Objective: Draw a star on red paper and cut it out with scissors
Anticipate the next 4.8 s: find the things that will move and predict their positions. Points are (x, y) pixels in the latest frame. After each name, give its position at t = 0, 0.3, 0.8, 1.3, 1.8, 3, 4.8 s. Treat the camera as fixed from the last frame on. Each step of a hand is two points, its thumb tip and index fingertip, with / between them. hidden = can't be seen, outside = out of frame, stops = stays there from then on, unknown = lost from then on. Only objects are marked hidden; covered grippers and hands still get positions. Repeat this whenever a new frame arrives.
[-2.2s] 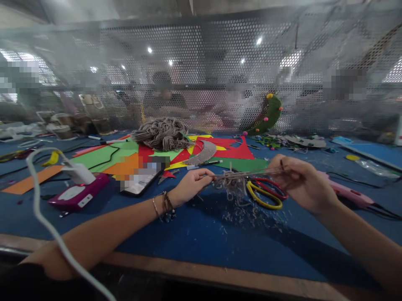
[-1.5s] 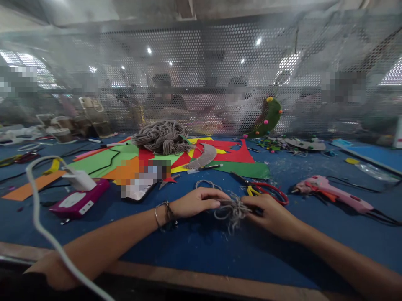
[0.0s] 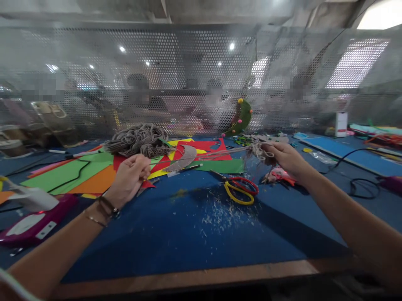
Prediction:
small tangle of gray yarn: (258, 150) (240, 138) (207, 172) (207, 170) (202, 159) (193, 189) (179, 161)
left hand: (155, 162)/(137, 171) (172, 202)/(148, 206) (202, 175)/(200, 159) (201, 166)/(202, 167) (184, 139)/(191, 143) (161, 118)/(161, 114) (184, 164)/(185, 159)
right hand: (259, 147)/(263, 155) (241, 132)/(240, 138) (211, 162)/(220, 166) (209, 161)/(222, 161) (216, 159)/(228, 161) (188, 184)/(199, 190) (208, 156)/(207, 154)

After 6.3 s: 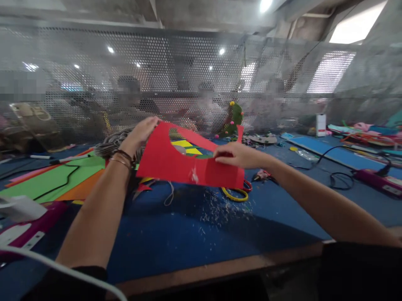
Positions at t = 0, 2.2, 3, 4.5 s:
large red paper sheet with cutout: (190, 167) (208, 225) (207, 226) (203, 230)
black pen with white label: (172, 157) (172, 157) (172, 157) (196, 179)
right hand: (215, 160)/(214, 163) (248, 150)/(245, 146) (234, 150)/(232, 147) (197, 195)/(191, 181)

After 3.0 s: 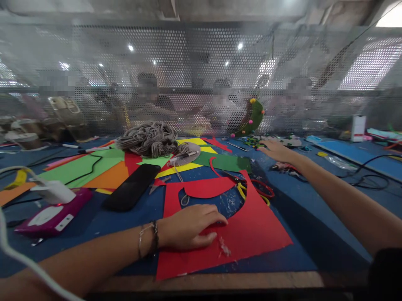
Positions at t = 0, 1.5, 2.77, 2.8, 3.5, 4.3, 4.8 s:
large red paper sheet with cutout: (225, 230) (218, 230) (216, 224) (214, 222) (215, 202) (199, 182) (201, 186)
small curved red paper piece: (208, 188) (206, 189) (198, 172) (198, 171) (220, 172) (236, 153) (231, 225)
black pen with white label: (190, 154) (215, 179) (222, 155) (222, 153) (259, 173) (272, 167) (272, 217)
left hand: (214, 237)/(226, 227) (195, 192)/(197, 189) (180, 177)/(184, 168) (179, 174)/(183, 167) (189, 161)/(187, 161) (172, 148)/(175, 135) (219, 220)/(220, 214)
right hand: (254, 150)/(251, 147) (213, 196)/(207, 180) (216, 162)/(218, 159) (215, 160)/(217, 157) (237, 167)/(245, 170) (257, 175)/(261, 175) (253, 220)/(251, 219)

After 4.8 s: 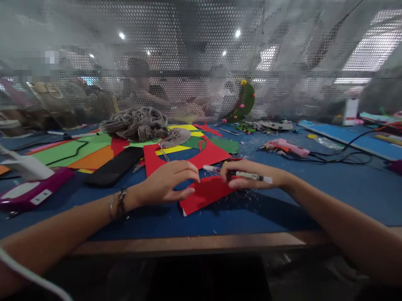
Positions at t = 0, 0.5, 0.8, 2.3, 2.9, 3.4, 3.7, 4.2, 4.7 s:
small curved red paper piece: (209, 192) (201, 194) (201, 194) (197, 191) (199, 191) (200, 189) (202, 189) (203, 192) (204, 192)
black pen with white label: (240, 174) (239, 186) (264, 134) (230, 173) (237, 170) (240, 164) (240, 157) (231, 178) (229, 172)
left hand: (194, 187)/(198, 184) (206, 188)/(193, 195) (179, 172)/(175, 179) (176, 207)/(189, 201) (168, 203)/(190, 202) (168, 200)/(189, 201) (170, 201)/(189, 201) (174, 205)/(192, 196) (174, 212)/(190, 202)
right hand: (228, 185)/(229, 186) (222, 191)/(217, 207) (261, 137)/(250, 136) (204, 181)/(212, 181) (214, 175)/(220, 177) (217, 172)/(224, 173) (215, 164)/(225, 168) (216, 176)/(210, 178) (209, 169)/(202, 169)

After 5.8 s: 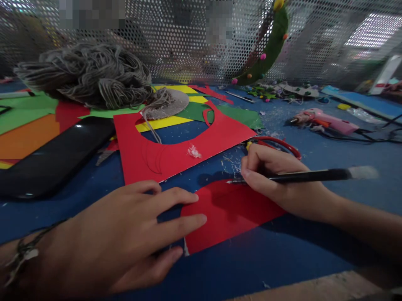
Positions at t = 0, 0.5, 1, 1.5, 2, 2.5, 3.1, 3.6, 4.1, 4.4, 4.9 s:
small curved red paper piece: (229, 211) (229, 211) (229, 211) (230, 210) (230, 212) (230, 212) (231, 211) (233, 210) (237, 211) (229, 210) (218, 242)
black pen with white label: (303, 176) (309, 186) (311, 197) (307, 169) (295, 167) (304, 168) (308, 163) (306, 150) (299, 185) (295, 204) hidden
left hand: (179, 239)/(203, 224) (177, 234)/(204, 224) (174, 232)/(205, 224) (174, 229)/(203, 222) (175, 230)/(204, 223) (173, 228)/(205, 223) (173, 230)/(203, 223) (173, 229)/(205, 221) (177, 230)/(203, 213) (177, 237)/(196, 223) (177, 254)/(206, 240)
right hand: (243, 173)/(260, 180) (242, 183)/(263, 192) (243, 206)/(267, 210) (236, 172)/(247, 179) (233, 169)/(249, 177) (241, 174)/(259, 182) (249, 182)/(271, 186) (259, 164)/(280, 173) unknown

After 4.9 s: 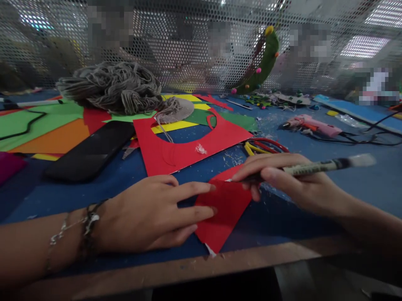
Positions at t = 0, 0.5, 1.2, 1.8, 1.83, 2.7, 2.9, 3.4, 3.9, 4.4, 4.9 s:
small curved red paper piece: (224, 205) (225, 202) (225, 202) (226, 202) (226, 201) (228, 199) (229, 180) (244, 206) stops
black pen with white label: (300, 170) (288, 181) (286, 179) (285, 167) (285, 167) (271, 181) (272, 183) (289, 149) (262, 154) (261, 153) (264, 157)
left hand: (194, 215)/(213, 211) (192, 213)/(214, 212) (193, 213)/(214, 211) (193, 215)/(214, 212) (193, 216)/(214, 212) (196, 218)/(214, 212) (197, 217)/(215, 208) (193, 207)/(204, 193) (193, 202)/(208, 192) stops
right hand: (260, 170)/(236, 180) (246, 192)/(258, 195) (244, 187)/(256, 193) (245, 172)/(256, 180) (245, 171)/(256, 179) (251, 197)/(249, 180) (252, 201)/(250, 181) (250, 155)/(235, 167) (227, 163)/(240, 164) (227, 160)/(239, 164) (232, 169)/(244, 170)

